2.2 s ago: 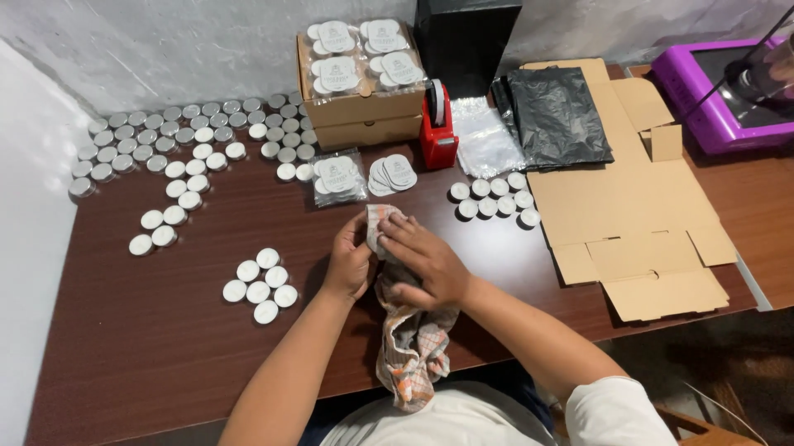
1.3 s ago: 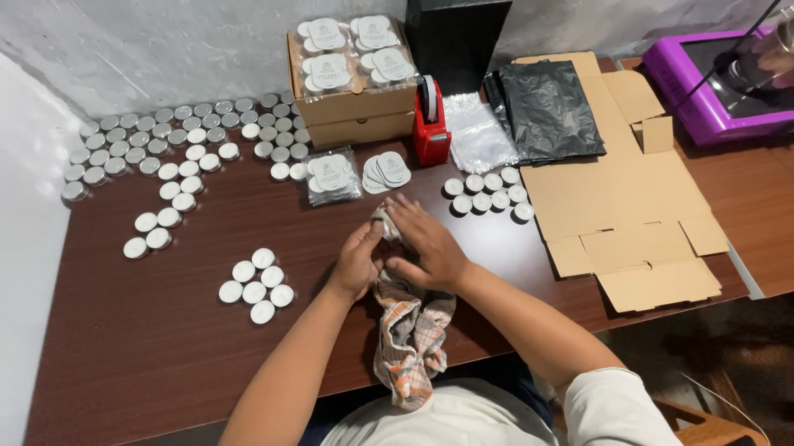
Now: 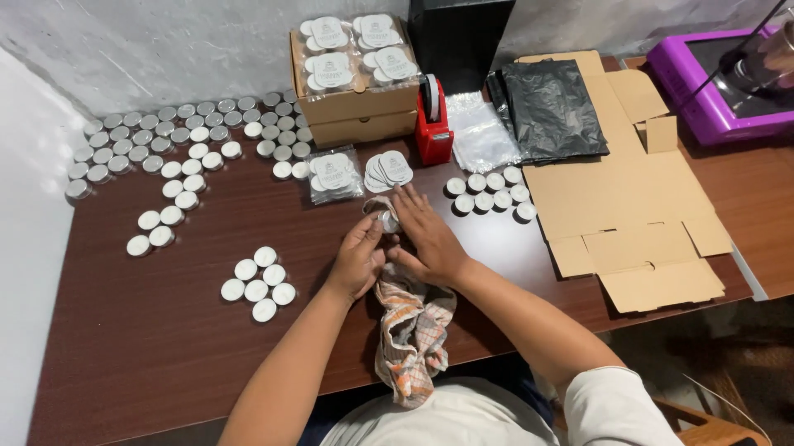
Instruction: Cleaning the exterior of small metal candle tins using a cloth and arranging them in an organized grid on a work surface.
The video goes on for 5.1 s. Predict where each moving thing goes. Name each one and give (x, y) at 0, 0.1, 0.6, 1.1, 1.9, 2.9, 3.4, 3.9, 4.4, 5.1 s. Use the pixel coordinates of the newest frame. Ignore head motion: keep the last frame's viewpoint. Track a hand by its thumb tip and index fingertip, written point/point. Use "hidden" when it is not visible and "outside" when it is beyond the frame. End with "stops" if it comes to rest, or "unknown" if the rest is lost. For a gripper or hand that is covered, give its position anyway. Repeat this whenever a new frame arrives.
small metal candle tin: (388, 222) (376, 223) (383, 216) (385, 215) (384, 218) (392, 223) (404, 228) (394, 226) (398, 231) hidden
left hand: (382, 219)/(394, 213) (381, 218)/(394, 212) (389, 225)/(385, 202) (384, 221)/(381, 199) (387, 223)/(385, 200) (396, 231)/(395, 207) (407, 234)/(409, 212) (395, 228)/(398, 209) (391, 226)/(405, 216) (389, 221)/(407, 221)
right hand: (389, 255)/(393, 198) (383, 277)/(384, 213) (386, 265)/(389, 205) (387, 258)/(390, 201) (388, 261)/(387, 207) (405, 233)/(399, 228) (415, 217)/(408, 215) (407, 231)/(401, 226) (412, 221)/(406, 219) (401, 237)/(397, 237)

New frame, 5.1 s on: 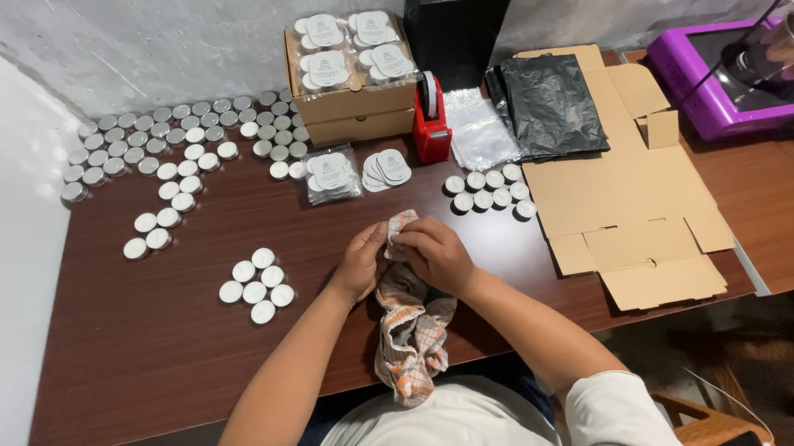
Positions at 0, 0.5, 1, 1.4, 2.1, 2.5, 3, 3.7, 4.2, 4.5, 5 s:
small metal candle tin: hidden hidden (387, 248) (383, 242) (376, 232) (388, 228) (392, 226) (395, 226) (398, 228) stops
left hand: (386, 221)/(405, 221) (373, 222)/(388, 252) (383, 228)/(403, 242) (378, 223)/(395, 235) (365, 214)/(390, 228) (378, 227)/(387, 213) (391, 234)/(389, 211) (396, 233)/(394, 209) (399, 237)/(398, 214) (404, 243)/(401, 221) (404, 248)/(403, 225)
right hand: (398, 237)/(394, 238) (391, 248)/(385, 248) (398, 234)/(394, 234) (388, 258)/(381, 253) (431, 215)/(425, 210) (416, 219)/(417, 212) (408, 228)/(400, 222) (406, 232)/(399, 230) (406, 229)/(401, 229) (407, 234)/(400, 237) (414, 224)/(405, 228)

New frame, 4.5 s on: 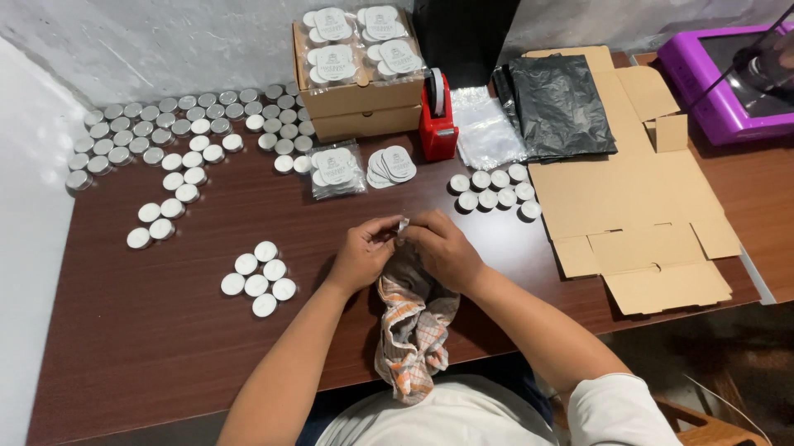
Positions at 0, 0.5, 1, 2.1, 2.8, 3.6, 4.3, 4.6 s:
left hand: (407, 240)/(404, 218) (407, 245)/(406, 222) (407, 242)/(406, 222) (392, 222)/(389, 200) (393, 225)/(393, 204) stops
right hand: (410, 231)/(403, 234) (417, 221)/(408, 225) (413, 223)/(402, 226) (413, 217)/(402, 214) (411, 223)/(398, 223) (406, 230)/(397, 234) (418, 212)/(409, 213) (418, 212)/(408, 214)

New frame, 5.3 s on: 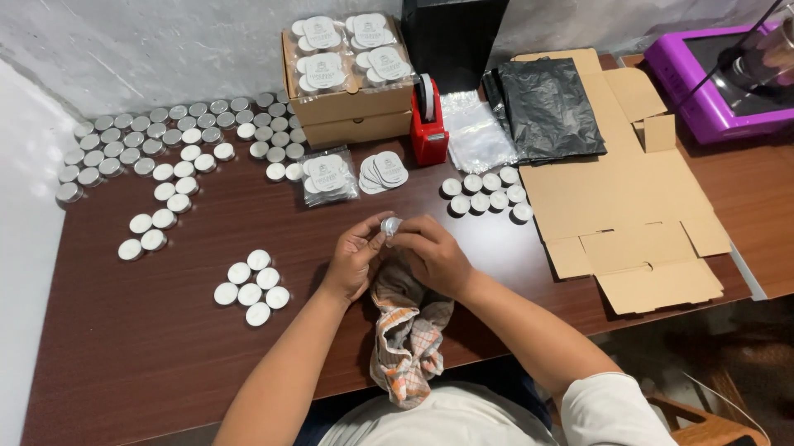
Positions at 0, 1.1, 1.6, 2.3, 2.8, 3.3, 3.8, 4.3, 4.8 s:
right hand: (399, 237)/(390, 240) (399, 237)/(389, 237) (411, 219)/(399, 218) (405, 230)/(395, 231) (399, 238)/(389, 238) (413, 224)/(401, 221) (408, 227)/(399, 226) (399, 239)/(391, 237) (405, 233)/(394, 234)

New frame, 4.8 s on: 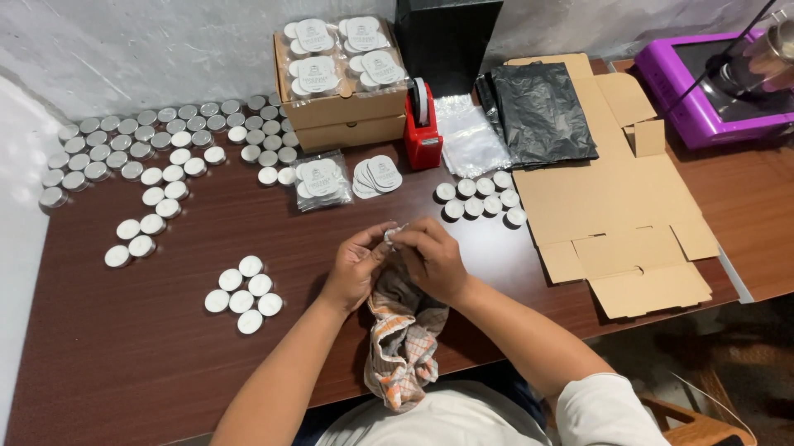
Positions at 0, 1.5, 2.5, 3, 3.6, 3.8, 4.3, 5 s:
right hand: (401, 236)/(391, 238) (408, 222)/(398, 222) (408, 223)/(396, 223) (409, 223)/(398, 222) (412, 234)/(400, 232) (404, 237)/(393, 239) (395, 244)/(386, 248) (401, 241)/(393, 242)

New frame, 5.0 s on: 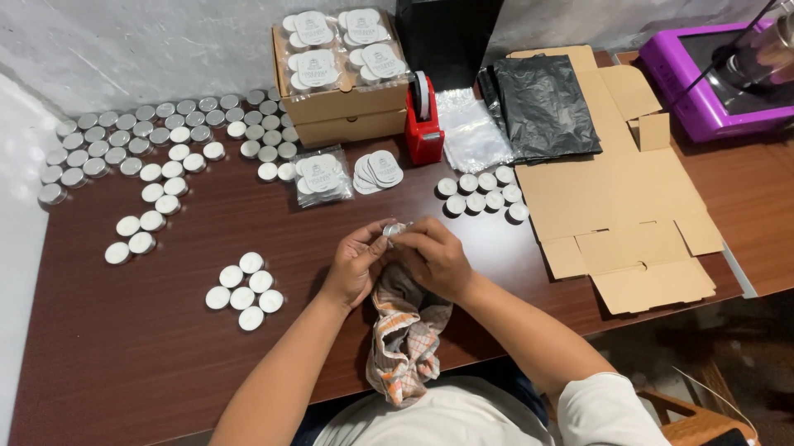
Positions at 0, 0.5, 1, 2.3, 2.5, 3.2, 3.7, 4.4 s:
right hand: (401, 239)/(393, 240) (407, 228)/(396, 226) (411, 223)/(401, 222) (404, 235)/(394, 233) (404, 236)/(393, 232) (407, 225)/(396, 221) stops

